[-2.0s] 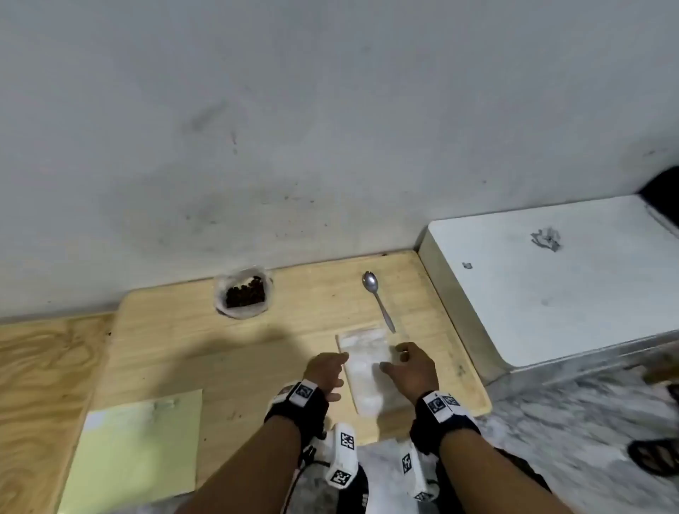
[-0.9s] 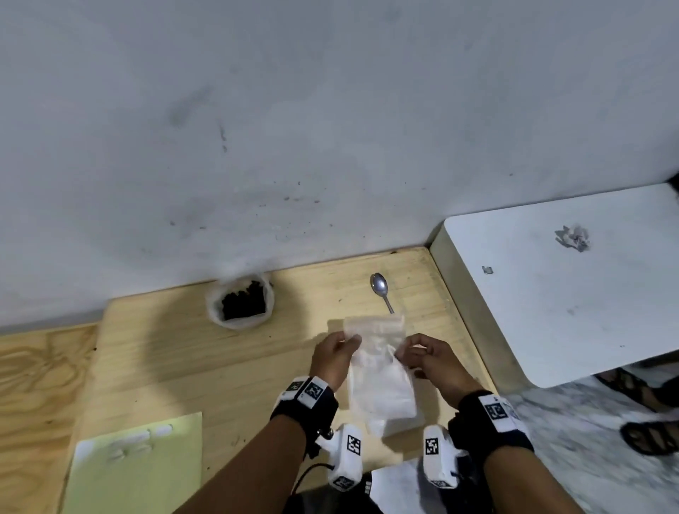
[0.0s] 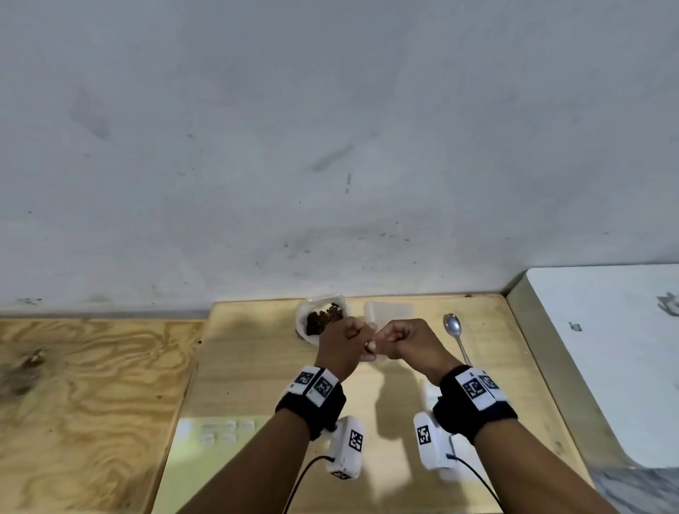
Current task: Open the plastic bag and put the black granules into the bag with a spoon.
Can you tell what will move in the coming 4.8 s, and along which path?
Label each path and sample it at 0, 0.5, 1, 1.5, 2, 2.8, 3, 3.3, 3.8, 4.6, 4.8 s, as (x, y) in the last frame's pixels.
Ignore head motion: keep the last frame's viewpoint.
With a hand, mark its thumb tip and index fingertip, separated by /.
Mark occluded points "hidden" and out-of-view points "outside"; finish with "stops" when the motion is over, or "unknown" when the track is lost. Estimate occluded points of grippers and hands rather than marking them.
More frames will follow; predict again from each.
clear plastic zip bag: (386, 320) (378, 352) (364, 349) (345, 358) (369, 345) (391, 340) (382, 338) (353, 328) (286, 340) (297, 337) (295, 336)
metal spoon: (458, 337) (458, 337) (458, 337) (458, 337) (458, 337) (461, 340) (464, 333) (446, 305) (368, 301) (344, 319) (347, 316)
left hand: (373, 329)/(369, 338) (369, 346)/(356, 368) (367, 385)/(362, 307) (351, 385)/(353, 317) (379, 371)/(368, 320) (406, 346)/(386, 306) (400, 344)/(376, 304) (374, 335)/(345, 300) (306, 346)/(285, 312) (313, 344)/(301, 309) (310, 342)/(299, 307)
right hand: (369, 350)/(376, 345) (393, 333)/(399, 339) (373, 346)/(361, 338) (341, 366)/(342, 357) (384, 343)/(382, 340) (470, 361)/(469, 363) (473, 349)/(472, 358) (459, 313)/(458, 313) (379, 298)/(383, 304) (341, 320)/(345, 322) (346, 316)/(350, 319)

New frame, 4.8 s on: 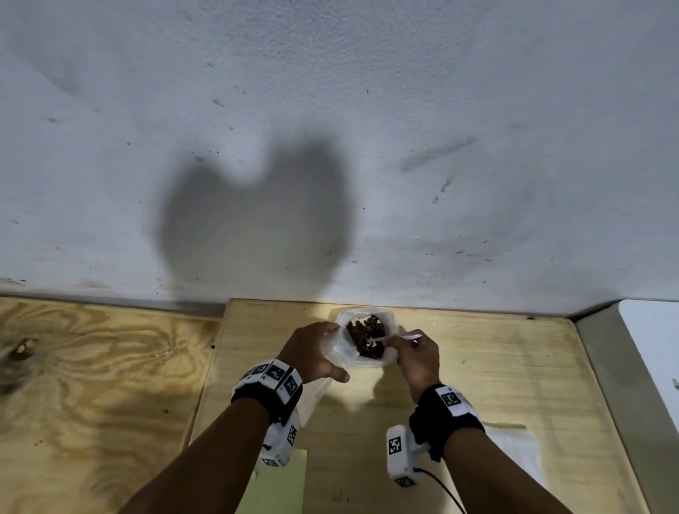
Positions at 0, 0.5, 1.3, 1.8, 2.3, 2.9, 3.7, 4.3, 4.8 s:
clear plastic zip bag: (330, 362) (333, 356) (336, 351) (332, 349) (334, 351) (337, 348) stops
metal spoon: (390, 338) (411, 327) (405, 324) (385, 332) (378, 340) (405, 334) (408, 331) (392, 340) (386, 337)
right hand: (390, 338)/(395, 344) (426, 324)/(429, 327) (414, 322)/(425, 330) (391, 337)/(403, 344) (375, 343)/(388, 349) (415, 337)/(423, 340) (417, 334)/(431, 343) (396, 341)/(411, 344) (384, 342)/(396, 343)

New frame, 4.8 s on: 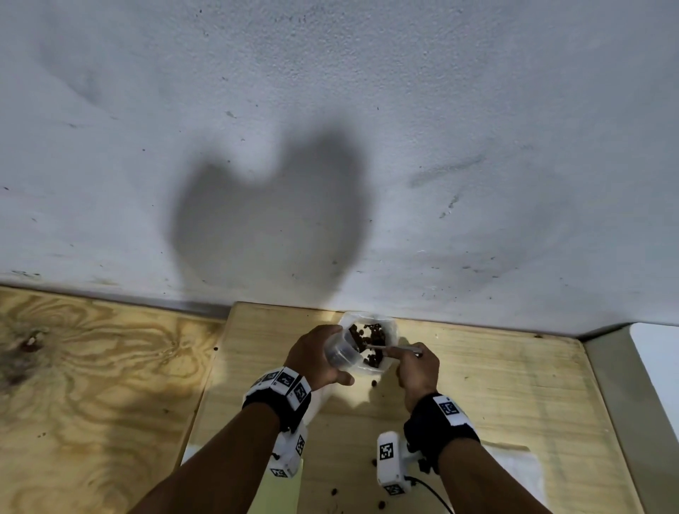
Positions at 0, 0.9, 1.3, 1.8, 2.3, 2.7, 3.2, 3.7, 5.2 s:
clear plastic zip bag: (339, 355) (346, 358) (340, 356) (330, 357) (340, 388) (355, 395) (365, 407) (366, 422) outside
metal spoon: (388, 349) (378, 336) (404, 321) (398, 348) stops
left hand: (354, 381)/(337, 325) (358, 377)/(337, 324) (357, 376)/(339, 331) (357, 378)/(336, 324) (368, 383)/(346, 321) (344, 315)/(345, 323) (352, 310)/(353, 313) (365, 325)/(362, 324) (380, 453)/(382, 430)
right hand: (387, 353)/(398, 355) (382, 333)/(394, 335) (419, 317)/(424, 320) (423, 341)/(441, 332) (360, 348)/(367, 360) (399, 320)/(392, 320) (394, 322)/(398, 319) (383, 326)/(396, 338) (432, 470)/(434, 435)

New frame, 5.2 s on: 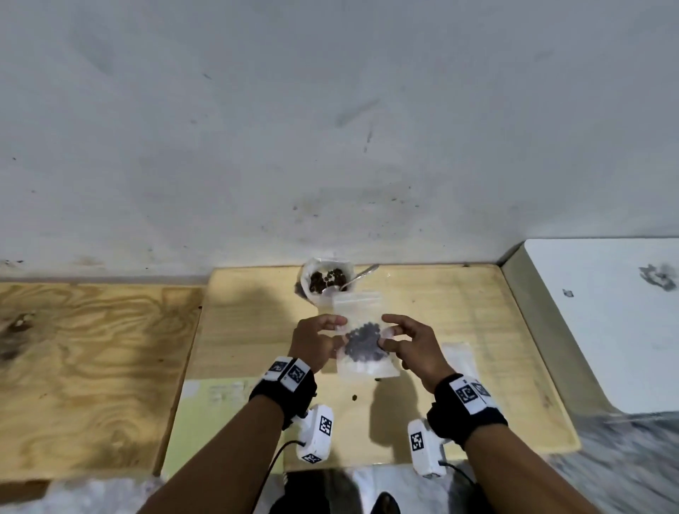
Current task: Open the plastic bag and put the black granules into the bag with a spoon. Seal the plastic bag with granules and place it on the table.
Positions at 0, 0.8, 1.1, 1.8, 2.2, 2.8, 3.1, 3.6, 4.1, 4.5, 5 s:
clear plastic zip bag: (363, 336) (403, 436) (392, 421) (397, 425) stops
clear plastic zip bag: (462, 360) (462, 360) (462, 360) (462, 383) (465, 380) (481, 371) (463, 385) (417, 390) (337, 310) (315, 302) (336, 271)
left hand: (345, 340)/(345, 325) (382, 448)/(389, 426) (372, 431)/(374, 408) (432, 389)/(427, 376) (447, 392)/(438, 380) (450, 371)/(453, 363) (423, 362)/(445, 364) (388, 367)/(398, 372) (331, 302)/(328, 309) (313, 286)/(298, 299) (349, 309)/(335, 248)
right hand: (384, 343)/(383, 321) (428, 444)/(421, 421) (410, 431)/(408, 402) (457, 389)/(482, 372) (476, 395)/(483, 389) (487, 385)/(495, 383) (484, 362)/(480, 352) (422, 385)/(416, 384) (333, 313)/(337, 316) (337, 284)/(341, 288) (350, 272)/(340, 268)

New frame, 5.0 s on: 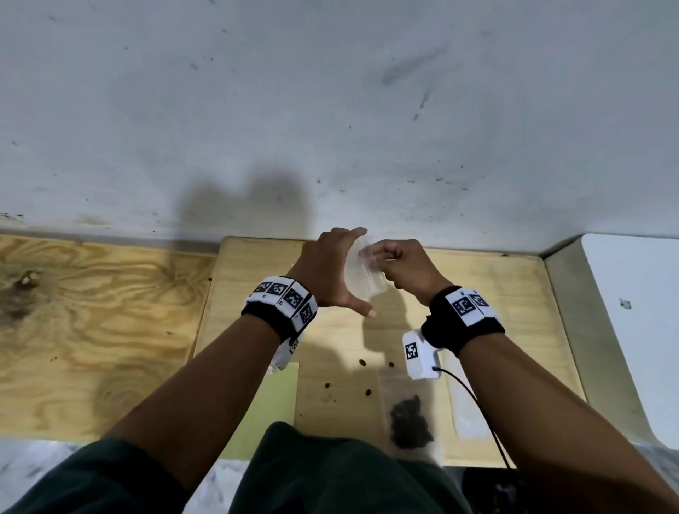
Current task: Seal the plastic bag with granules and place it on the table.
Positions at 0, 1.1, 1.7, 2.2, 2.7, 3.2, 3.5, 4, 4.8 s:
clear plastic zip bag: (363, 269) (325, 266) (333, 269) (329, 271) (333, 272) (334, 270) (331, 271) (333, 269) (337, 275)
metal spoon: hidden (378, 263) (385, 252) (378, 264) (368, 264) (393, 256) (384, 253) (393, 240) (379, 276)
left hand: (374, 312)/(362, 235) (342, 282)/(323, 252) (346, 283)/(325, 253) (344, 289)/(321, 255) (345, 295)/(329, 257) (343, 296)/(329, 255) (342, 295)/(327, 253) (344, 292)/(326, 253) (348, 296)/(331, 258)
right hand: (377, 265)/(366, 258) (397, 259)/(412, 258) (398, 247)/(401, 253) (392, 259)/(394, 262) (368, 262)/(371, 266) (410, 256)/(413, 259) (394, 248)/(400, 255) (401, 237)/(409, 240) (379, 275)/(384, 277)

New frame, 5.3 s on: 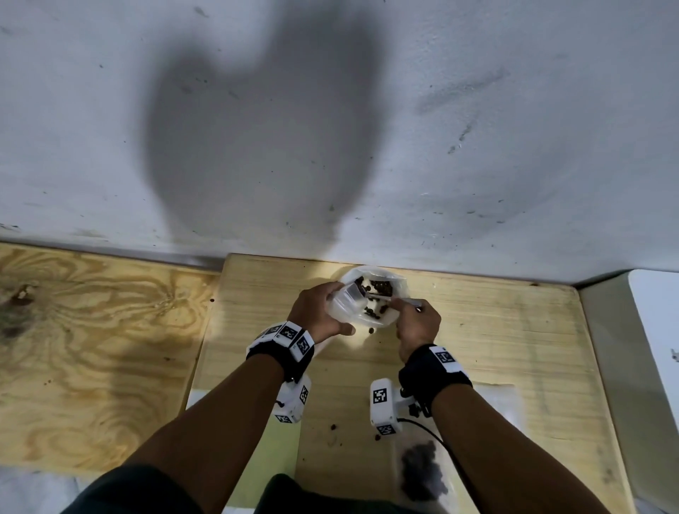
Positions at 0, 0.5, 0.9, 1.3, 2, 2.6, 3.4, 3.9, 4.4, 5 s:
clear plastic zip bag: (346, 304) (343, 302) (348, 302) (345, 302) (346, 301) (344, 300) (339, 304) (344, 291) (359, 316) (368, 308)
metal spoon: (390, 300) (422, 295) (392, 303) (415, 300) (393, 294) (417, 289) (417, 290) (410, 338) stops
left hand: (357, 333)/(341, 286) (353, 330)/(339, 282) (357, 330)/(340, 282) (358, 326)/(341, 283) (357, 327)/(340, 279) (357, 329)/(339, 281) (356, 332)/(333, 282) (361, 323)/(344, 272) (368, 286)/(356, 264) (359, 267)/(352, 274)
right hand: (392, 301)/(397, 305) (434, 289)/(439, 295) (393, 288)/(405, 293) (424, 294)/(428, 302) (391, 297)/(400, 306) (423, 283)/(434, 292) (432, 286)/(434, 289) (423, 288)/(430, 280) (382, 282)/(392, 282) (387, 268)/(397, 276)

